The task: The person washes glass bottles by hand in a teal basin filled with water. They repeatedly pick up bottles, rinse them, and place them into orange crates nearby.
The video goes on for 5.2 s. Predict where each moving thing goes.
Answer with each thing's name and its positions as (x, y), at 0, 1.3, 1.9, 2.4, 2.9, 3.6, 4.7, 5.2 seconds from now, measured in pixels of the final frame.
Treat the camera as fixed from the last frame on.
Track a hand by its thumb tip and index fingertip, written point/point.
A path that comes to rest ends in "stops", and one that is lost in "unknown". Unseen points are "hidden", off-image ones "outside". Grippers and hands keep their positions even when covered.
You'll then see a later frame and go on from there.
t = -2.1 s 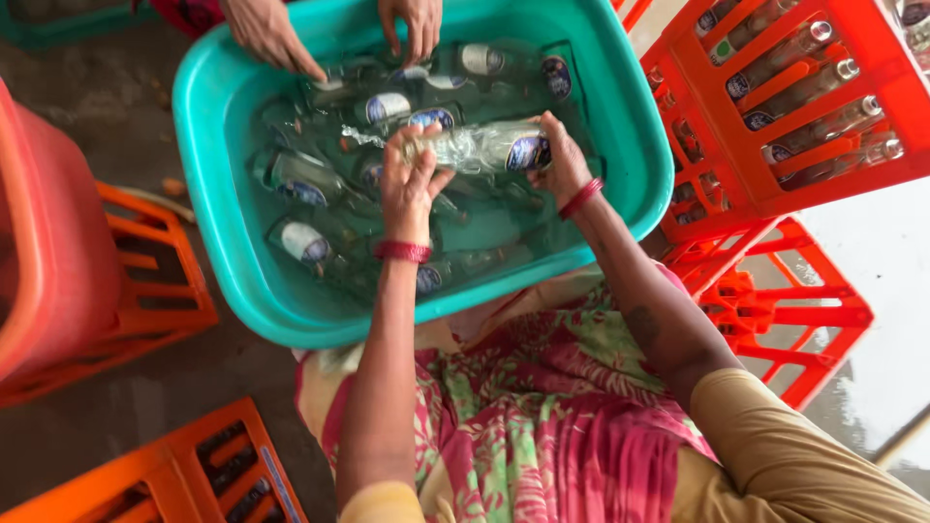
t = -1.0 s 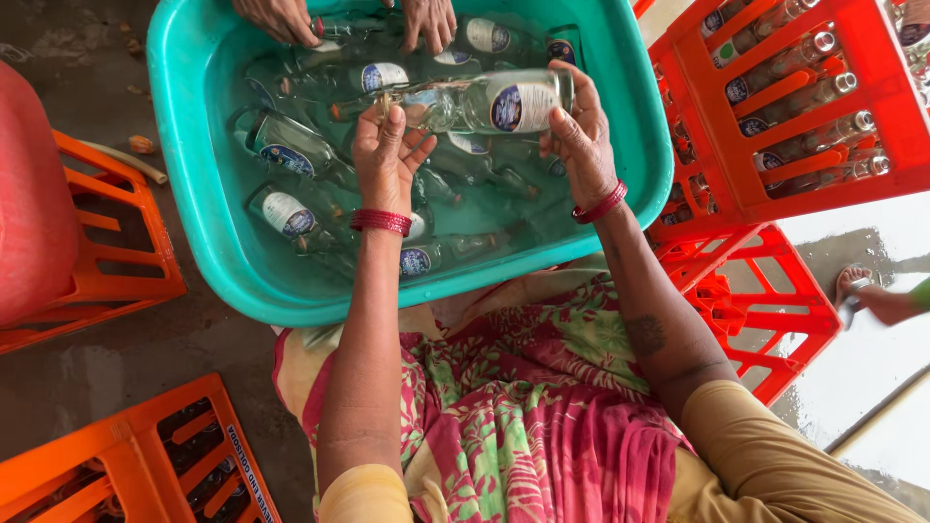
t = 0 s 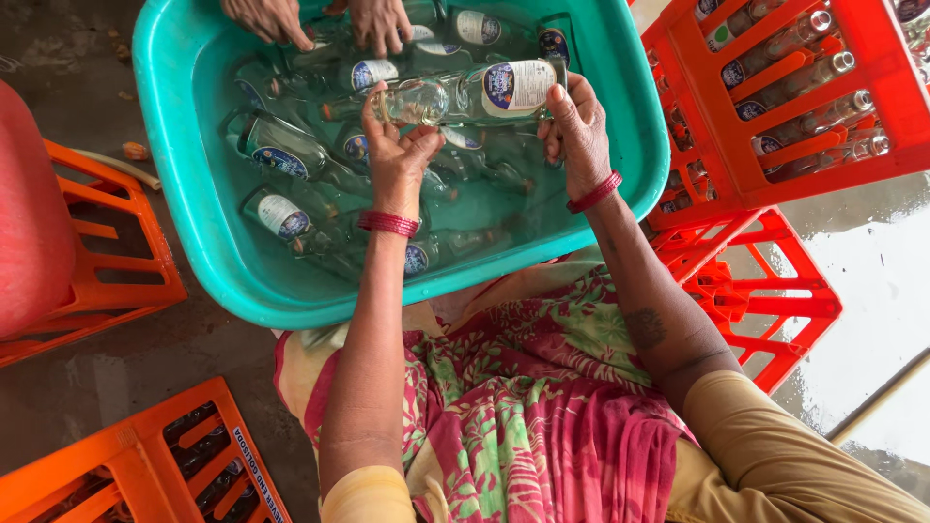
clear glass bottle with blue and white labels: (477, 94) (457, 107) (453, 108) (455, 107) (457, 105) stops
left hand: (434, 134)/(381, 84) (413, 133)/(365, 99) (413, 136)/(364, 100) (415, 137)/(362, 101) (417, 135)/(364, 98) (420, 132)/(365, 96) (414, 132)/(342, 85) (404, 126)/(353, 74)
right hand: (556, 86)/(543, 81) (527, 102)/(529, 81) (526, 103)/(528, 81) (526, 102)/(529, 81) (530, 99)/(530, 80) (533, 97)/(530, 79) (530, 98)/(525, 83) (548, 89)/(521, 97)

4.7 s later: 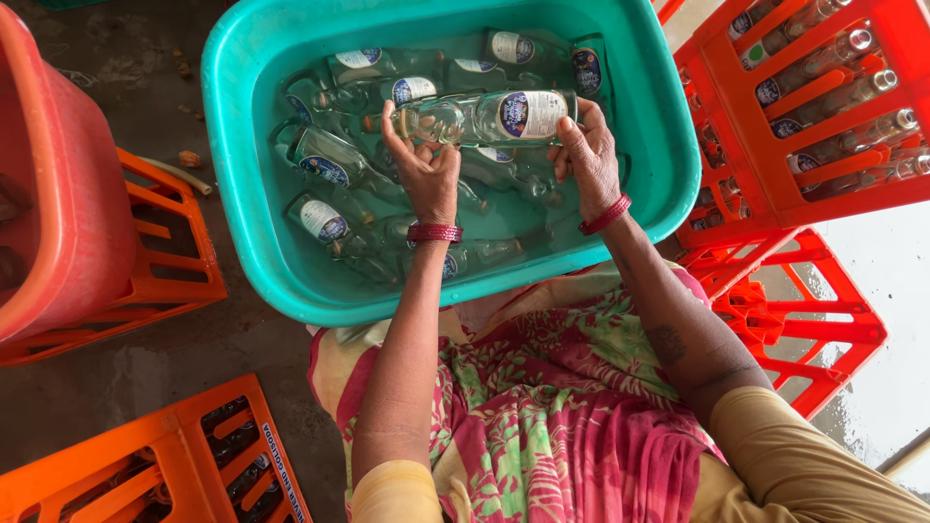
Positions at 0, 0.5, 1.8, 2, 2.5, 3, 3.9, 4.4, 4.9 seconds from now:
clear glass bottle with blue and white labels: (488, 118) (492, 117) (521, 114) (521, 119) (498, 141) (496, 133) (502, 137) (506, 138) (513, 168)
left hand: (450, 147)/(385, 102) (440, 141)/(396, 92) (434, 132)/(439, 124) (434, 132)/(439, 116) (425, 128)/(421, 111) (437, 131)/(411, 105) (436, 130)/(412, 119) (440, 132)/(413, 115) (447, 151)/(443, 154)
right hand: (564, 117)/(559, 102) (581, 108)/(554, 115) (594, 113)/(604, 78) (608, 105)/(595, 91) (568, 140)/(551, 128) (568, 135)/(550, 131) (561, 139)/(558, 120) (566, 134)/(565, 118) (568, 164)/(567, 148)

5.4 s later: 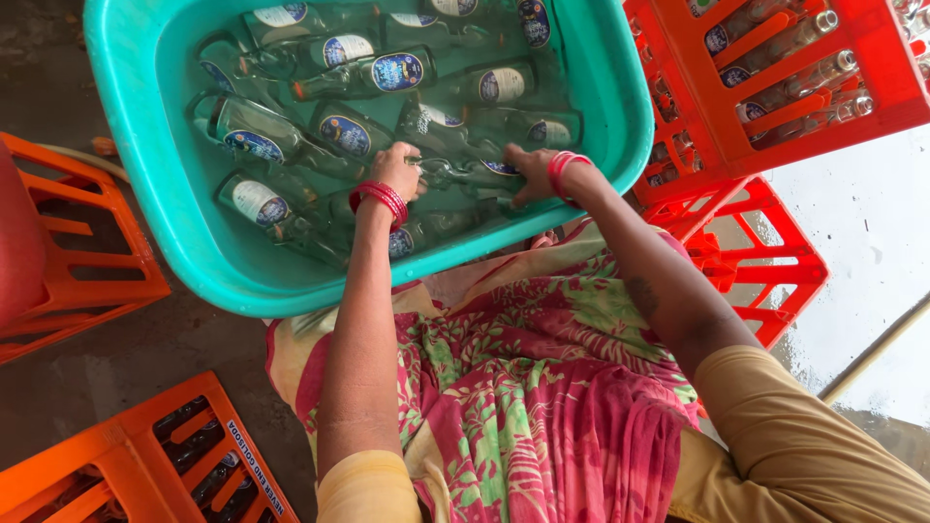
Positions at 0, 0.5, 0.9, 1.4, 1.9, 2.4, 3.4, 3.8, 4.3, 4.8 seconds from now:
clear glass bottle with blue and white labels: (472, 173) (471, 180) (461, 184) (460, 184) (459, 185) (476, 152) (466, 177) (453, 186) (452, 193) (416, 119)
left hand: (420, 169)/(419, 149) (412, 177)/(410, 151) (379, 167)/(386, 141) (367, 163)/(374, 138) (367, 164)/(373, 140) (403, 131)/(402, 125) (415, 170)/(413, 152) (405, 196)/(401, 167) (403, 204)/(397, 174) (363, 101)/(350, 69)
right hand: (517, 207)/(512, 160) (519, 214)/(510, 170) (515, 216)/(510, 173) (514, 216)/(510, 177) (513, 216)/(508, 176) (514, 193)/(502, 143) (515, 211)/(504, 169) (500, 217)/(494, 176) (497, 214)/(492, 168) (467, 160)/(469, 103)

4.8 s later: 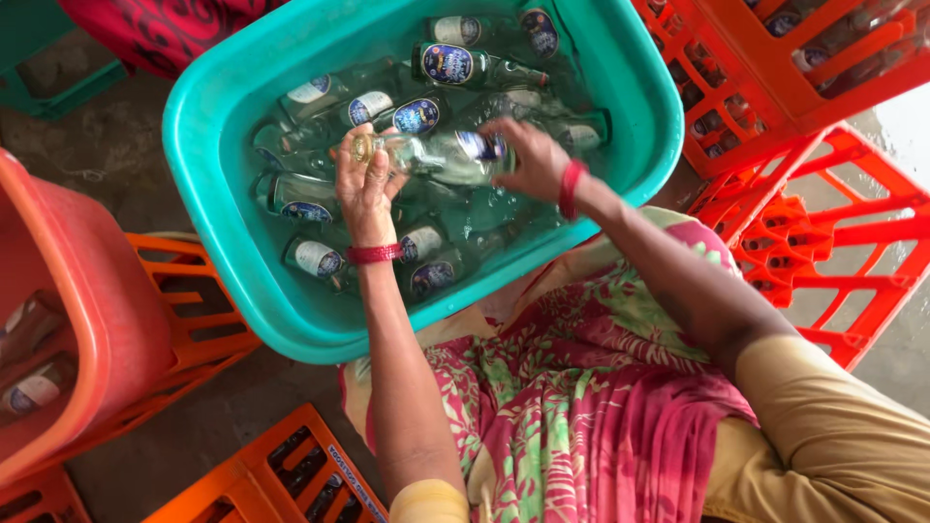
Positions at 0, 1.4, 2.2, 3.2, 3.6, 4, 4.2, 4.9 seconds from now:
clear glass bottle with blue and white labels: (439, 154) (452, 110) (462, 98) (466, 105) (469, 104) (472, 106) (475, 109) (479, 121)
left hand: (387, 151)/(372, 125) (384, 153)/(353, 122) (412, 152)/(355, 117) (422, 162)/(370, 116) (428, 162)/(376, 112) (429, 159)/(378, 110) (431, 161)/(377, 110) (436, 164)/(406, 119)
right hand: (496, 180)/(487, 127) (509, 121)/(515, 48) (522, 95)/(533, 20) (520, 108)/(537, 20) (522, 109)/(540, 18) (521, 119)/(541, 24) (522, 125)/(542, 26) (515, 155)/(528, 53)

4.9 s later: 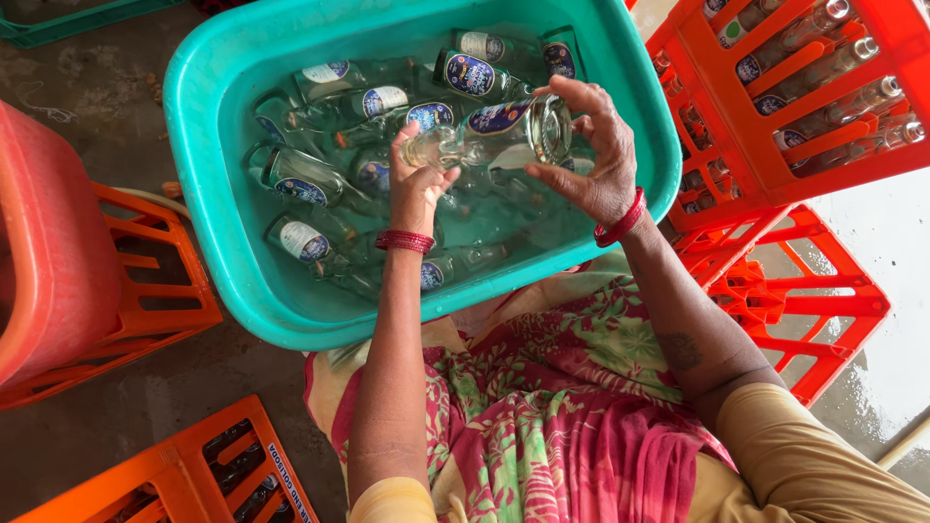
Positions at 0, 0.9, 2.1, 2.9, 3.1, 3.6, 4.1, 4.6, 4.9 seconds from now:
clear glass bottle with blue and white labels: (490, 137) (503, 128) (487, 127) (483, 135) (482, 138) (469, 184) (475, 206) (476, 213) (474, 214)
left hand: (436, 172)/(414, 123) (410, 144)/(417, 129) (389, 135)/(416, 132) (402, 139)/(408, 123) (404, 140)/(406, 126) (415, 171)/(406, 145) (426, 199)/(422, 175) (418, 208)/(416, 180) (409, 205)/(408, 179)
right hand: (524, 173)/(555, 79) (563, 128)/(573, 70) (573, 97)/(560, 117) (551, 126)/(553, 92) (545, 131)/(549, 94) (514, 216)/(503, 162) (522, 235)/(514, 191) (530, 242)/(518, 200) (529, 241)/(516, 199)

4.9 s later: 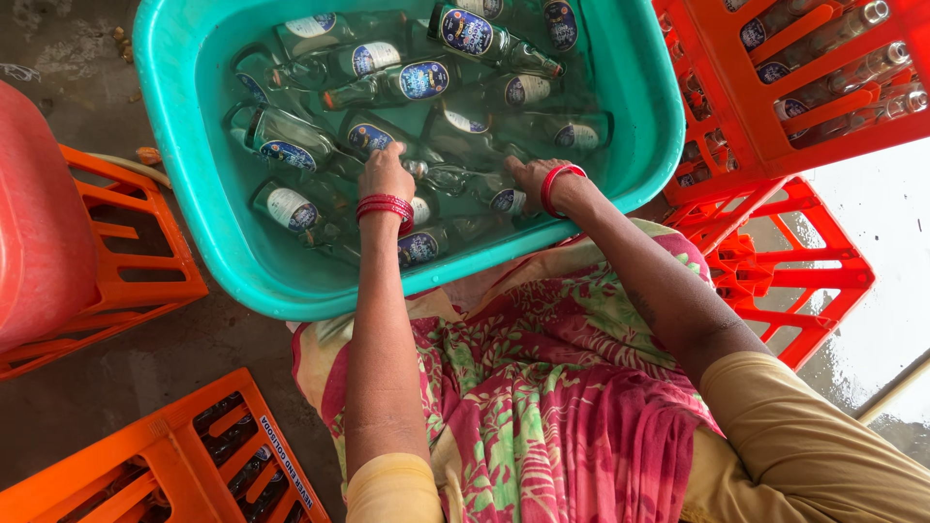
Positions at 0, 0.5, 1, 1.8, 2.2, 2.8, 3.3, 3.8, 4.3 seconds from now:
clear glass bottle with blue and white labels: (469, 185) (469, 185) (465, 176) (494, 67) (509, 64) (517, 62) (529, 68) (494, 86) (462, 101)
left hand: (402, 173)/(402, 146) (395, 164)/(397, 144) (411, 162)/(405, 142) (408, 105)/(381, 73) (423, 112)/(390, 76) (432, 115)/(404, 79) (439, 119)/(418, 86) (404, 108)/(384, 69) (385, 99)/(364, 52)
right hand: (526, 213)/(513, 170) (527, 214)/(513, 170) (507, 207)/(494, 159) (558, 71)/outside (575, 71)/outside (582, 73)/outside (582, 95)/(624, 3) (547, 140)/(566, 48) (530, 152)/(532, 102)

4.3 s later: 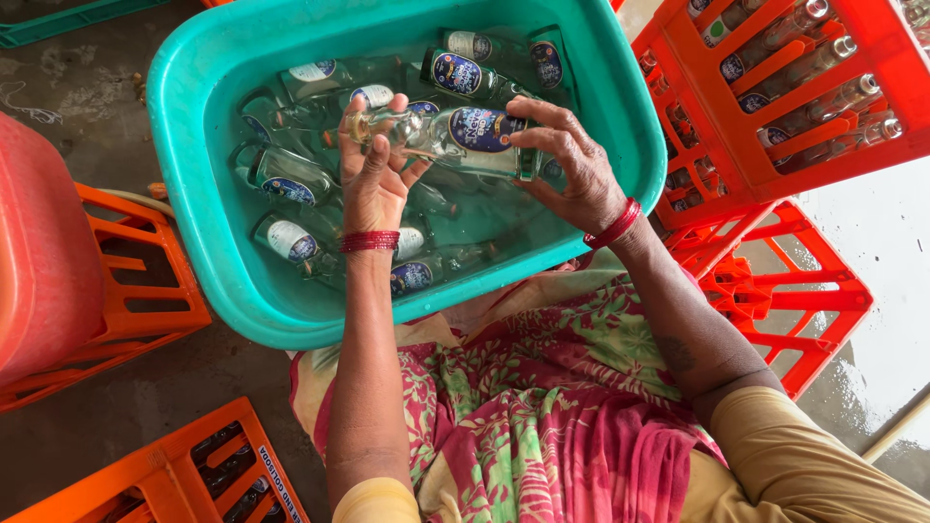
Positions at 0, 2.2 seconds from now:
clear glass bottle with blue and white labels: (450, 139) outside
left hand: (378, 140)/(358, 97) outside
right hand: (517, 185)/(514, 140) (546, 195)/(529, 157)

